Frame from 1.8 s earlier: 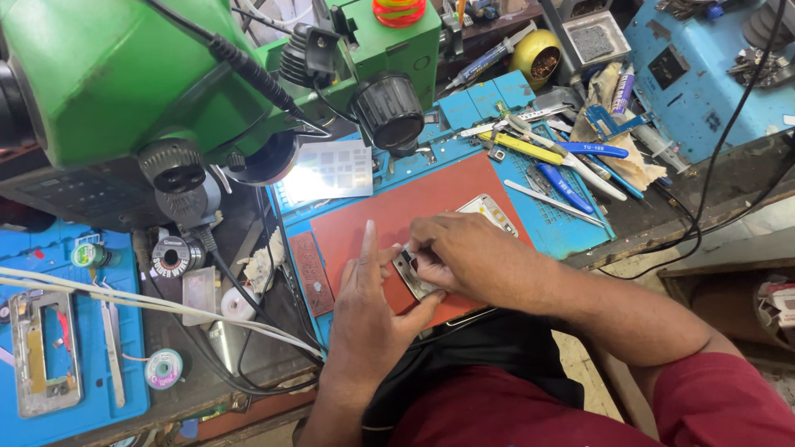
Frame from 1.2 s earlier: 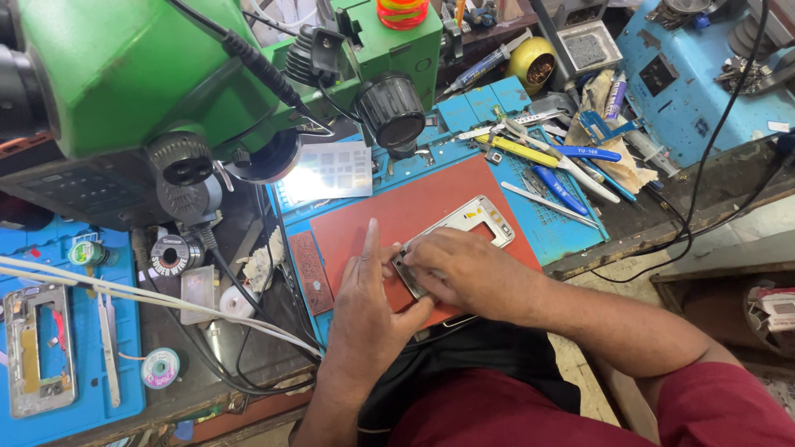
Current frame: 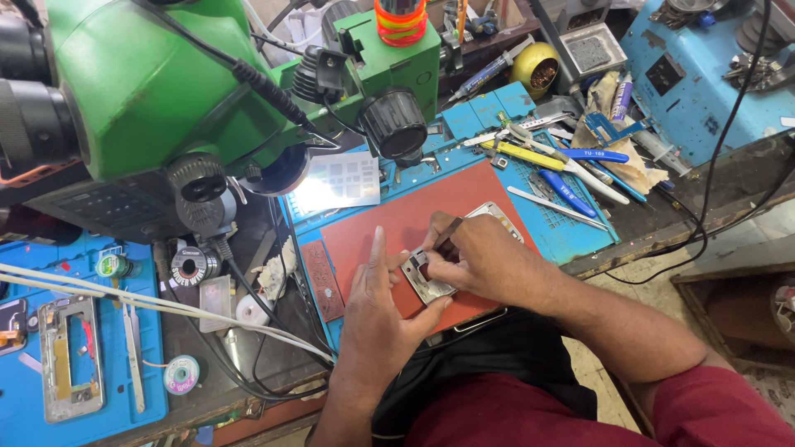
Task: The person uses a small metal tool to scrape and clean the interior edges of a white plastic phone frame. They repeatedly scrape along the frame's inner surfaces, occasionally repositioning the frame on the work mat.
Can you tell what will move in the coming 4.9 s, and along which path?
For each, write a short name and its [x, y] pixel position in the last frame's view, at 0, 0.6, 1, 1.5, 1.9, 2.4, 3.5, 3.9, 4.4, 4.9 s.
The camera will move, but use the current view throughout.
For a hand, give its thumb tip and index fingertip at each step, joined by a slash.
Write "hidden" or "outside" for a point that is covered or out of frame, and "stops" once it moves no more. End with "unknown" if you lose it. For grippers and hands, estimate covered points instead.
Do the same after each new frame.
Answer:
white plastic phone frame: [462, 253] [467, 258] [469, 253] [478, 252] [482, 272] [478, 276] [478, 258] [452, 240] [444, 238] [463, 231]
thin metal scraping tool: [445, 233] [447, 246] [448, 255] [431, 252] [417, 249] [498, 238] [525, 284] [495, 275] [485, 263] [518, 231]
left hand: [447, 305]/[376, 227] [448, 311]/[383, 233] [449, 306]/[384, 228] [459, 311]/[389, 232] [464, 320]/[385, 243] [464, 324]/[392, 249] [469, 316]/[428, 257] [449, 298]/[405, 238] [441, 294]/[396, 236] [484, 290]/[408, 218]
right hand: [430, 266]/[438, 248] [434, 275]/[433, 258] [432, 270]/[429, 255] [440, 301]/[424, 266] [440, 281]/[434, 260] [474, 263]/[471, 253] [495, 291]/[491, 282] [461, 281]/[466, 272] [455, 273]/[458, 265] [487, 241]/[483, 230]

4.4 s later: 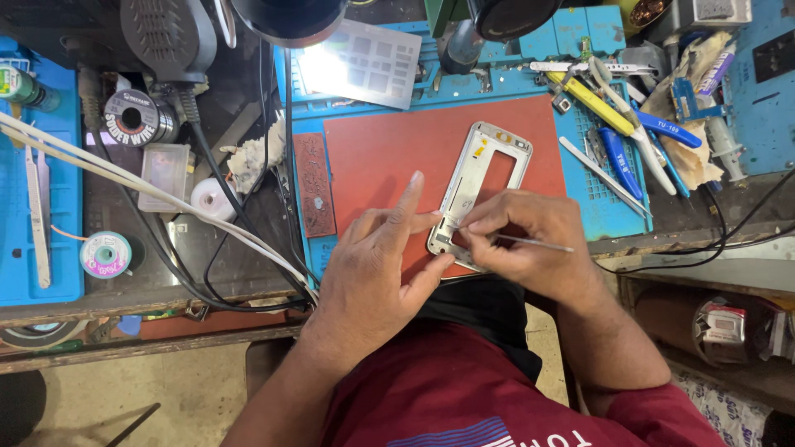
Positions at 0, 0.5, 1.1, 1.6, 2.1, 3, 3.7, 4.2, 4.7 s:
white plastic phone frame: [479, 195] [516, 196] [488, 181] [462, 169] [456, 170] [467, 175] [507, 191] [511, 194] [516, 193]
thin metal scraping tool: [512, 238] [574, 213] [504, 227] [473, 215] [470, 223] [482, 213] [499, 236] [502, 232] [510, 234]
left hand: [450, 263]/[417, 174] [509, 275]/[455, 156] [470, 263]/[403, 139] [446, 254]/[374, 130] [441, 250]/[367, 122] [450, 260]/[375, 130] [479, 276]/[419, 146] [481, 277]/[423, 148] [487, 274]/[429, 149]
right hand: [469, 240]/[478, 231] [529, 215]/[529, 198] [467, 224]/[471, 211] [434, 218]/[443, 203] [433, 216]/[437, 205] [436, 215]/[443, 204] [472, 241]/[477, 228] [477, 237]/[479, 226] [484, 236]/[488, 225]

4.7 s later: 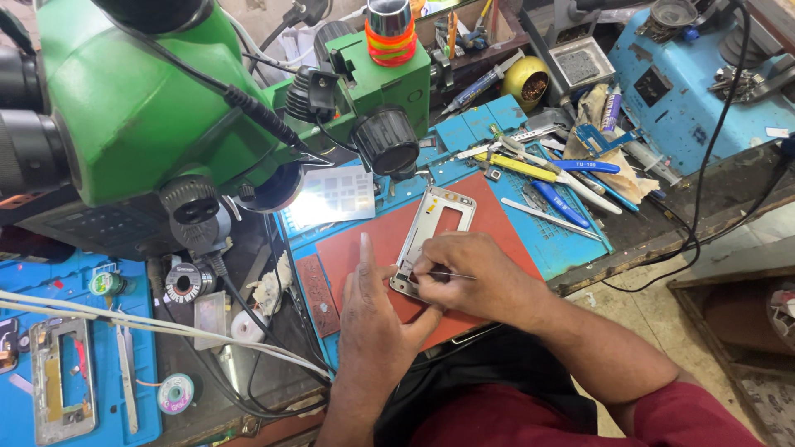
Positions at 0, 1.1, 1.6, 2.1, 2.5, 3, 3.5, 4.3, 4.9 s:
white plastic phone frame: [432, 245] [439, 246] [421, 243] [414, 236] [420, 235] [419, 237] [419, 241] [442, 238] [448, 237]
thin metal scraping tool: [440, 273] [441, 272] [438, 265] [433, 259] [442, 261] [441, 261] [441, 264] [454, 270] [456, 269]
left hand: [439, 307]/[361, 235] [443, 308]/[366, 235] [435, 302]/[354, 233] [429, 296]/[350, 227] [432, 295]/[356, 225] [432, 297]/[354, 227] [431, 302]/[355, 231] [450, 303]/[375, 230] [452, 302]/[378, 229]
right hand: [421, 280]/[423, 272] [426, 279]/[428, 271] [416, 276]/[415, 261] [411, 269]/[410, 256] [417, 271]/[416, 258] [415, 272]/[415, 257] [415, 276]/[415, 263] [431, 278]/[433, 270] [435, 277]/[437, 268]

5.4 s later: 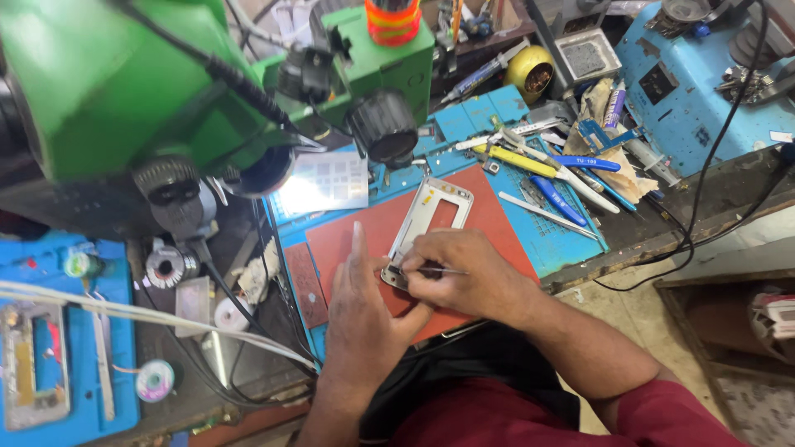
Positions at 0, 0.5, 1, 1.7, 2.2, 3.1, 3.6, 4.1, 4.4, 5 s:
white plastic phone frame: [426, 236] [406, 239] [401, 239] [403, 235] [399, 226] [398, 227] [401, 236] [396, 231] [394, 229] [400, 228]
thin metal scraping tool: [435, 269] [425, 269] [423, 268] [430, 260] [427, 255] [428, 244] [435, 261] [417, 261] [414, 259] [425, 246]
left hand: [431, 304]/[355, 223] [414, 302]/[336, 225] [410, 300]/[333, 224] [412, 299]/[336, 223] [408, 287]/[333, 214] [412, 288]/[330, 212] [417, 300]/[333, 223] [401, 295]/[328, 220] [401, 291]/[326, 218] [413, 292]/[332, 218]
right hand: [413, 280]/[415, 271] [398, 280]/[398, 264] [392, 278]/[393, 266] [397, 270]/[399, 260] [394, 259]/[393, 250] [407, 250]/[405, 241] [409, 264]/[399, 249] [393, 267]/[388, 259] [390, 262]/[385, 256] [398, 255]/[398, 247]

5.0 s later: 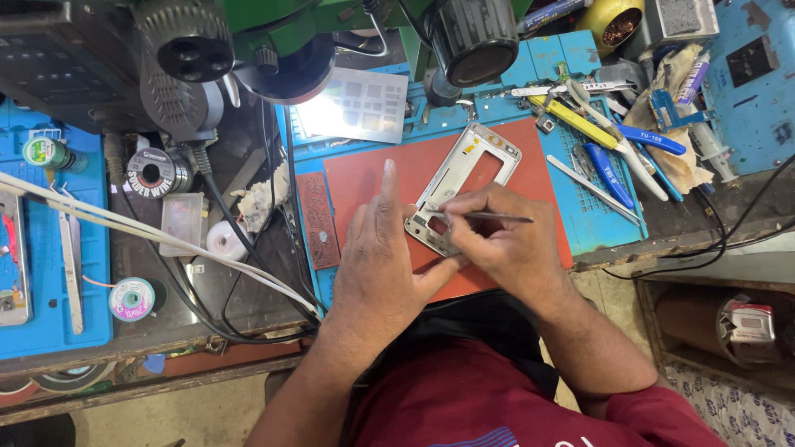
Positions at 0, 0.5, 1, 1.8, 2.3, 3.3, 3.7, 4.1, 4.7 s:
white plastic phone frame: [462, 190] [474, 190] [477, 193] [470, 195] [471, 192] [480, 195] stops
left hand: [459, 265]/[384, 163] [464, 265]/[396, 159] [466, 268]/[402, 164] [463, 270]/[392, 167] [462, 267]/[394, 165] [470, 269]/[404, 166] stops

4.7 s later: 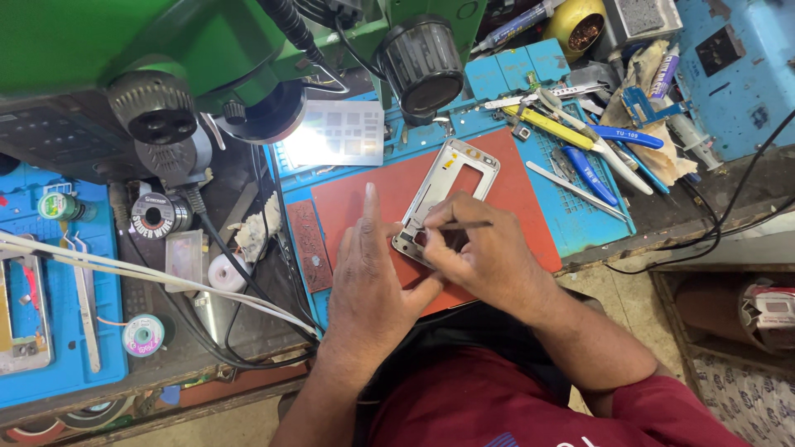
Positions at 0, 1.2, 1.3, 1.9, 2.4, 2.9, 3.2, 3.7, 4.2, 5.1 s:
white plastic phone frame: [446, 206] [455, 212] [456, 212] [458, 211] [462, 210] [462, 210] [462, 209] [463, 207] [450, 208] [432, 195]
right hand: [426, 241]/[432, 227] [433, 249]/[437, 233] [433, 246]/[439, 230] [436, 243]/[441, 226] [439, 243]/[444, 229] [439, 243]/[442, 229] [440, 243]/[443, 226] [440, 243]/[445, 228] [435, 239]/[440, 227] [422, 222]/[425, 213]

